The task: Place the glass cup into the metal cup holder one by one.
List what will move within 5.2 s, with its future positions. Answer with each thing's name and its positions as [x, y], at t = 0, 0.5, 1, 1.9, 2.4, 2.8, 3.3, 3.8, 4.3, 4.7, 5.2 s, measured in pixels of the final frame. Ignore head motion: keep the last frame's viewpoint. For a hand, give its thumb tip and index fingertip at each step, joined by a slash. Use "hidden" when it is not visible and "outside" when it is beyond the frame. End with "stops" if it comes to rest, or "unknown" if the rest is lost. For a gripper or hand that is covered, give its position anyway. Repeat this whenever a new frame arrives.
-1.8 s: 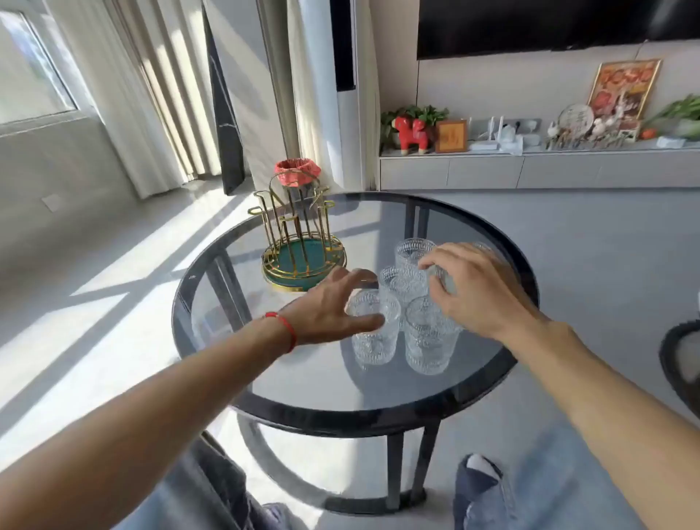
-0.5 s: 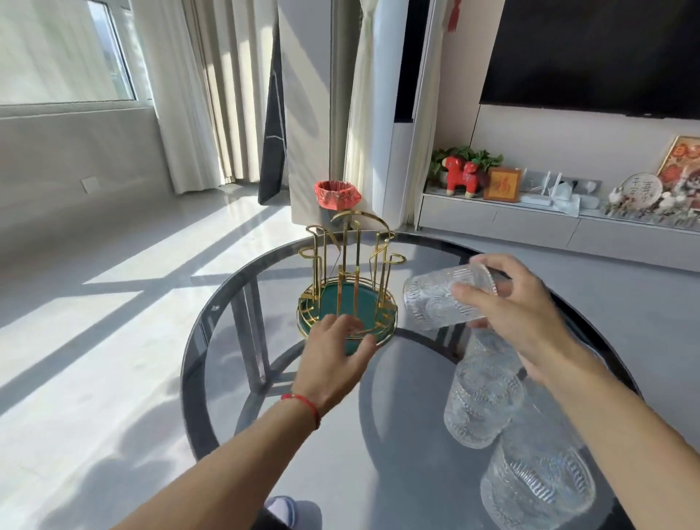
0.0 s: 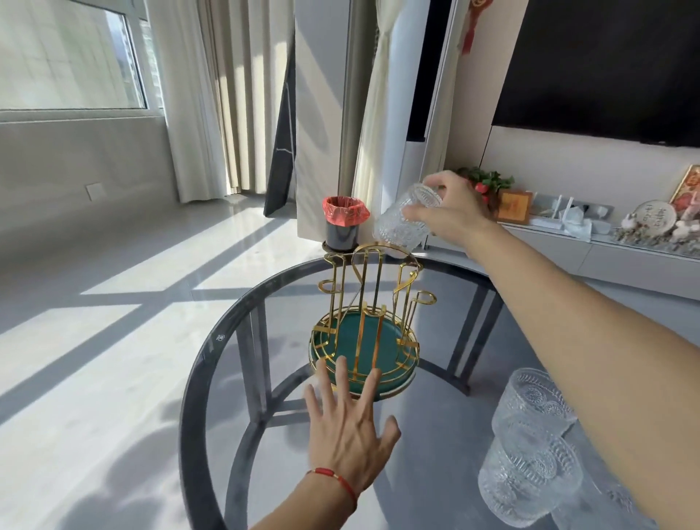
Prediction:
ribbed clear glass cup: [407, 219] [371, 276] stops
ribbed clear glass cup: outside outside outside outside [517, 488] [448, 377] [484, 282] [430, 259] [416, 283] [413, 289] [415, 292]
left hand: [392, 413]/[373, 366] [391, 428]/[374, 385] [396, 417]/[372, 362] outside/[616, 520] [553, 484]/[506, 411] [417, 349]/[443, 360] [375, 401]/[366, 375] [375, 414]/[363, 378] [376, 414]/[363, 373] [380, 412]/[365, 377] [543, 498]/[511, 414]
right hand: [403, 211]/[423, 182] [374, 276]/[363, 245] [429, 253]/[416, 243] outside outside/[580, 499] [468, 390]/[478, 342] [498, 253]/[513, 249] [431, 240]/[450, 225] [415, 281]/[413, 248] [428, 288]/[426, 251] [553, 402]/[533, 384]

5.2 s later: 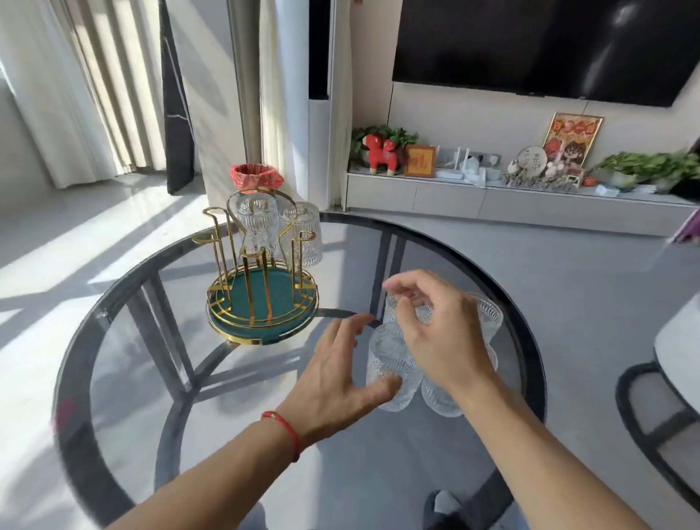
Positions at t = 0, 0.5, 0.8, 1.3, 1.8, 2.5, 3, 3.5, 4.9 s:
ribbed clear glass cup: [393, 367] [393, 368] [354, 353] [313, 318] [286, 248] [203, 186] [218, 231] [214, 225] [214, 225]
ribbed clear glass cup: [454, 388] [454, 388] [454, 388] [454, 388] [454, 388] [454, 388] [454, 388] hidden [398, 360]
left hand: [399, 378]/[378, 320] [417, 379]/[395, 322] [370, 338]/[342, 312] [295, 299]/[314, 299] [278, 335]/[266, 307] [275, 356]/[258, 310] [279, 352]/[259, 308] [274, 347]/[264, 313] [422, 376]/[389, 323]
right hand: [405, 301]/[388, 289] [398, 304]/[380, 299] [388, 304]/[370, 299] [323, 311]/[328, 285] [297, 263]/[315, 219] [172, 164]/[191, 133] [194, 225]/[196, 189] [218, 237]/[212, 208] [389, 404]/[405, 324]

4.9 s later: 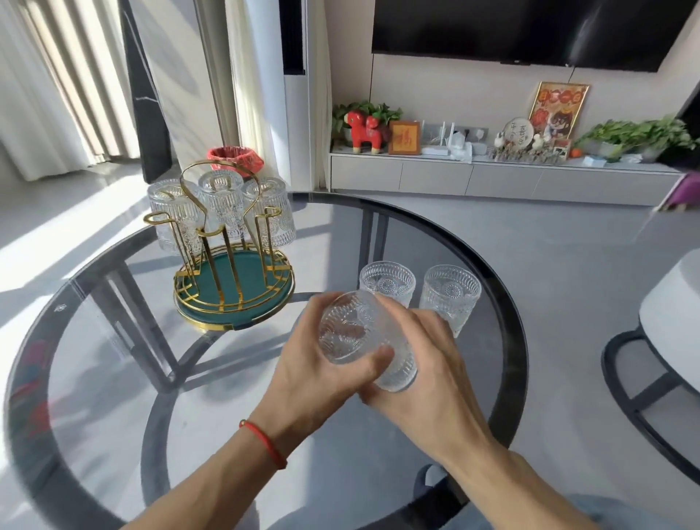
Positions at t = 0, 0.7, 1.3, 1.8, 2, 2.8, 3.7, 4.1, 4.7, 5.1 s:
ribbed clear glass cup: [369, 338] [301, 277] [159, 200] [176, 250] [168, 251] stops
ribbed clear glass cup: [448, 298] [448, 298] [448, 298] [448, 298] [448, 298] [448, 298] [487, 286] [356, 341] [299, 302] [282, 204]
left hand: [390, 352]/[357, 300] [233, 281]/[247, 290] [229, 347]/[231, 293] [230, 342]/[231, 295] [231, 344]/[231, 297] [309, 350]/[308, 304] [323, 349]/[324, 316] [375, 365]/[340, 297] [266, 319]/[257, 257] [273, 366]/[278, 315]
right hand: [358, 383]/[375, 300] [291, 283]/[312, 239] [120, 185]/[144, 138] [142, 238]/[161, 195] [139, 232]/[159, 202] [399, 284]/[392, 268] [463, 274]/[485, 263] [342, 398]/[343, 309] [324, 289]/[332, 274] [281, 186]/[318, 159]

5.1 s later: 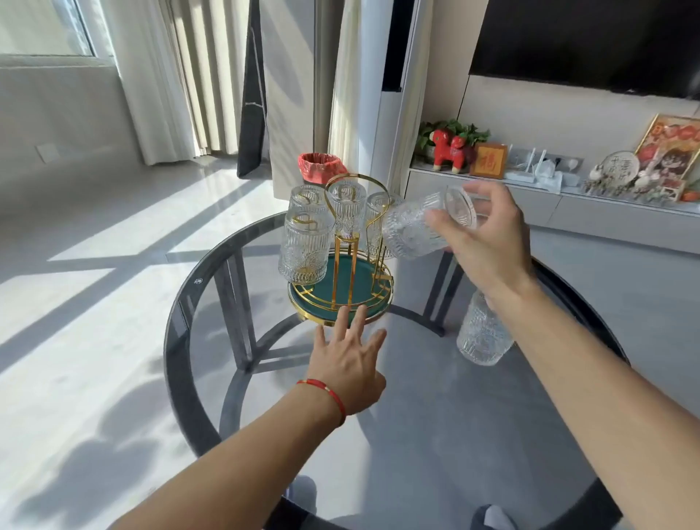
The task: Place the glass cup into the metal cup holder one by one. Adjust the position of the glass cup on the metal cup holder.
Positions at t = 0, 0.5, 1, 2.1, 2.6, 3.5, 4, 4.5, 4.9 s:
ribbed clear glass cup: [429, 223] [386, 243] [391, 254] stops
ribbed clear glass cup: [486, 330] [486, 330] [486, 330] [449, 335] [433, 318] [353, 234] [343, 264] stops
left hand: [376, 368]/[383, 321] [375, 366]/[370, 338] [381, 352]/[375, 330] [463, 345]/[435, 305] [414, 305]/[407, 289] [379, 352]/[360, 304] [375, 364]/[360, 330] [362, 349]/[364, 311] [385, 341]/[371, 316]
right hand: [431, 206]/[462, 184] [372, 230]/[394, 200] [411, 267]/[433, 230] [438, 375]/[438, 300] [447, 325]/[452, 270] [335, 228]/[351, 176] [324, 247]/[339, 221] [431, 270]/[426, 243] [379, 262]/[391, 226]

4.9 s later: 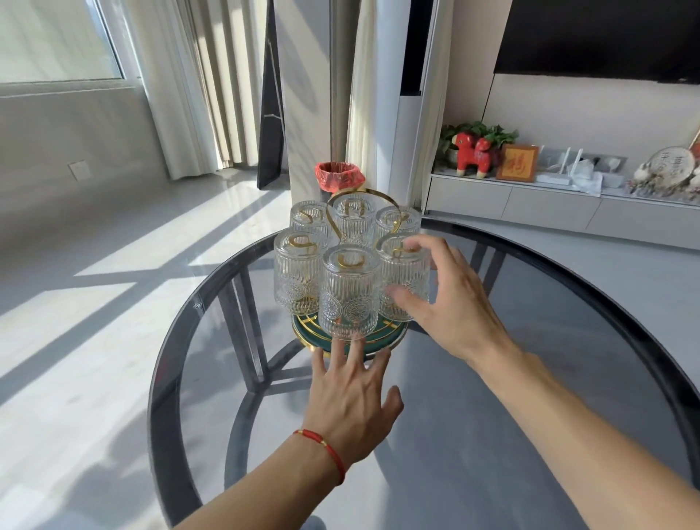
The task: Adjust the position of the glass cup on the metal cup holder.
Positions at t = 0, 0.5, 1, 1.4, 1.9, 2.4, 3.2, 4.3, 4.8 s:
left hand: [396, 383]/[382, 349] [389, 387]/[381, 353] [390, 382]/[383, 345] [389, 382]/[382, 346] [389, 381]/[382, 346] [387, 388]/[381, 353] [388, 390]/[380, 355] [386, 401]/[379, 363] [386, 400]/[383, 358]
right hand: [388, 290]/[403, 246] [395, 278]/[426, 236] [403, 272]/[431, 230] [404, 272]/[432, 231] [426, 257]/[436, 236] [387, 212]/[395, 219] [397, 208]/[402, 219] [348, 150]/[342, 207] [333, 146]/[340, 207]

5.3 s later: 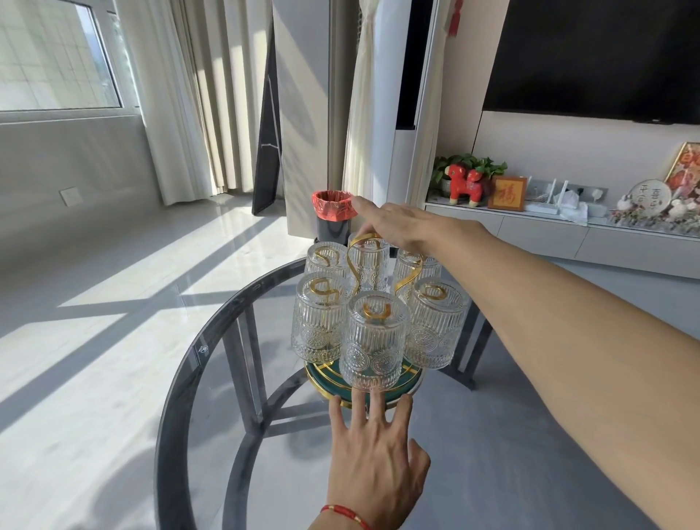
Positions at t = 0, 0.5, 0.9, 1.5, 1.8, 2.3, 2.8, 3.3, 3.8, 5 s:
ribbed clear glass cup: [369, 262] [368, 263] [367, 264] [353, 265] stops
right hand: [351, 193]/[356, 246] [350, 195]/[357, 241] [353, 189]/[352, 240] [326, 226]/[326, 257] [311, 218]/[318, 257] [311, 206]/[315, 248] [313, 205]/[316, 251] [365, 187]/[368, 257] [362, 193]/[364, 246] [315, 335]/[301, 285]

